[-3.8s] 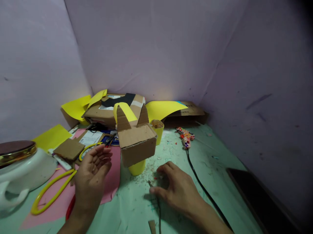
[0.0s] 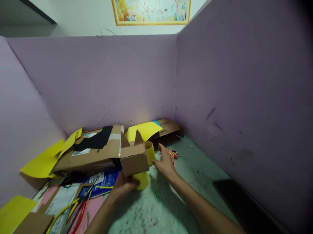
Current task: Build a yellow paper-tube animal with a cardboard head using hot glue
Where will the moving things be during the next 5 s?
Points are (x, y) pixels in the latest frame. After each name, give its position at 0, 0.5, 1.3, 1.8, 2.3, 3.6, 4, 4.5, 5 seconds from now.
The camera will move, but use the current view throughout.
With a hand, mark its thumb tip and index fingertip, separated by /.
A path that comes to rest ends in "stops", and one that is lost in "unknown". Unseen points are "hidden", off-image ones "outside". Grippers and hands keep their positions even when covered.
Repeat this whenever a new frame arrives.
black rectangular paper strip: (83, 144) (83, 144) (83, 144) (89, 143) (78, 178) outside outside outside outside
left hand: (139, 183)/(139, 169) (139, 182)/(138, 166) (102, 167)/(104, 172) (88, 151)/(85, 149) (78, 233)/(89, 200) outside outside outside (135, 228)/outside
right hand: (152, 160)/(156, 144) (152, 171)/(155, 154) (149, 175)/(153, 160) (151, 172)/(155, 161) outside/(113, 210) (146, 203)/(145, 208) (147, 200)/(146, 207) (144, 208)/(142, 212) (147, 201)/(151, 206)

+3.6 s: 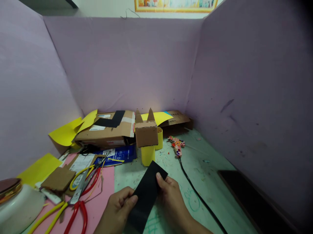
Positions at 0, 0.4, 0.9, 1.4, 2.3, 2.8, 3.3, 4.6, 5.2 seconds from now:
black rectangular paper strip: (147, 196) (148, 195) (148, 200) (136, 196) (142, 206) (143, 212) (145, 215) (144, 209) (147, 214)
left hand: (139, 194)/(134, 207) (145, 200)/(142, 210) (152, 200)/(143, 210) (145, 187)/(142, 197) (151, 194)/(149, 205) (145, 188)/(144, 193) (145, 191)/(145, 188) (145, 191)/(146, 189) (144, 189)/(139, 198)
right hand: (154, 172)/(152, 178) (155, 170)/(153, 177) (153, 174)/(150, 180) (156, 170)/(158, 176) (146, 182)/(149, 184) (143, 192)/(141, 186) (143, 194)/(143, 191) (146, 180)/(149, 181) (147, 181)/(151, 191)

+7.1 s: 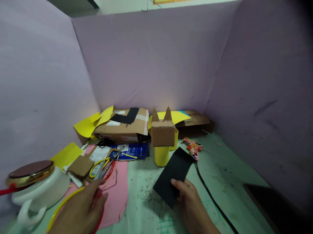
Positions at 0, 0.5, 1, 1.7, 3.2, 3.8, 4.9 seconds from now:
black rectangular paper strip: (174, 177) (175, 172) (183, 167) (149, 189) (145, 188) (151, 192) (128, 165)
scissors with one red and one yellow handle: (93, 183) (99, 178) (106, 172) (128, 181) (123, 176) (130, 179) (103, 177)
right hand: (168, 179)/(167, 178) (170, 174)/(170, 176) (177, 169)/(175, 170) (158, 190)/(159, 192) (155, 191)/(159, 197) (157, 187)/(161, 195) outside/(176, 199)

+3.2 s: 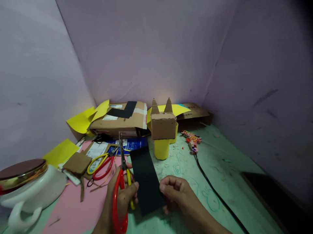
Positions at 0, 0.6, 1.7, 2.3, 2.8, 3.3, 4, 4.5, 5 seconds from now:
black rectangular paper strip: (147, 181) (153, 184) (128, 159) (110, 151) (144, 170) (164, 176) (166, 175) (167, 172) (167, 172)
scissors with one red and one yellow handle: (124, 170) (131, 173) (103, 168) (79, 156) (116, 166) (137, 177) (141, 177) (143, 180) (142, 180)
left hand: (140, 177)/(130, 166) (145, 183)/(136, 167) (126, 172)/(117, 161) (106, 167)/(95, 149) (138, 176)/(130, 174) (154, 189)/(142, 170) (157, 192)/(146, 173) (159, 193)/(148, 173) (159, 193)/(149, 174)
right hand: (157, 184)/(160, 189) (159, 180)/(163, 186) (169, 229)/(177, 189) (130, 216)/(133, 192) (170, 170)/(163, 180) (162, 185)/(159, 180) (162, 184)/(161, 185) stops

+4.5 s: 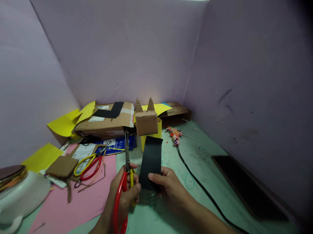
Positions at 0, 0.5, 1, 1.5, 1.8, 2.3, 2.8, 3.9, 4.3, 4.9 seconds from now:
black rectangular paper strip: (151, 163) (151, 163) (153, 160) (153, 161) (152, 162) (152, 163) (151, 164) (150, 165) (149, 166) (145, 175)
left hand: (143, 180)/(134, 166) (142, 180)/(135, 167) (137, 175)/(130, 165) (141, 177)/(133, 167) (141, 178)/(133, 167) (141, 179)/(134, 168) (140, 180)/(133, 168) stops
right hand: (147, 175)/(147, 177) (146, 175)/(146, 176) (148, 172)/(149, 173) (148, 173)/(148, 175) (147, 174)/(147, 176) (146, 176)/(147, 177) (146, 176)/(146, 177) (145, 178)/(146, 179) (144, 180)/(143, 178) (143, 193)/(136, 184)

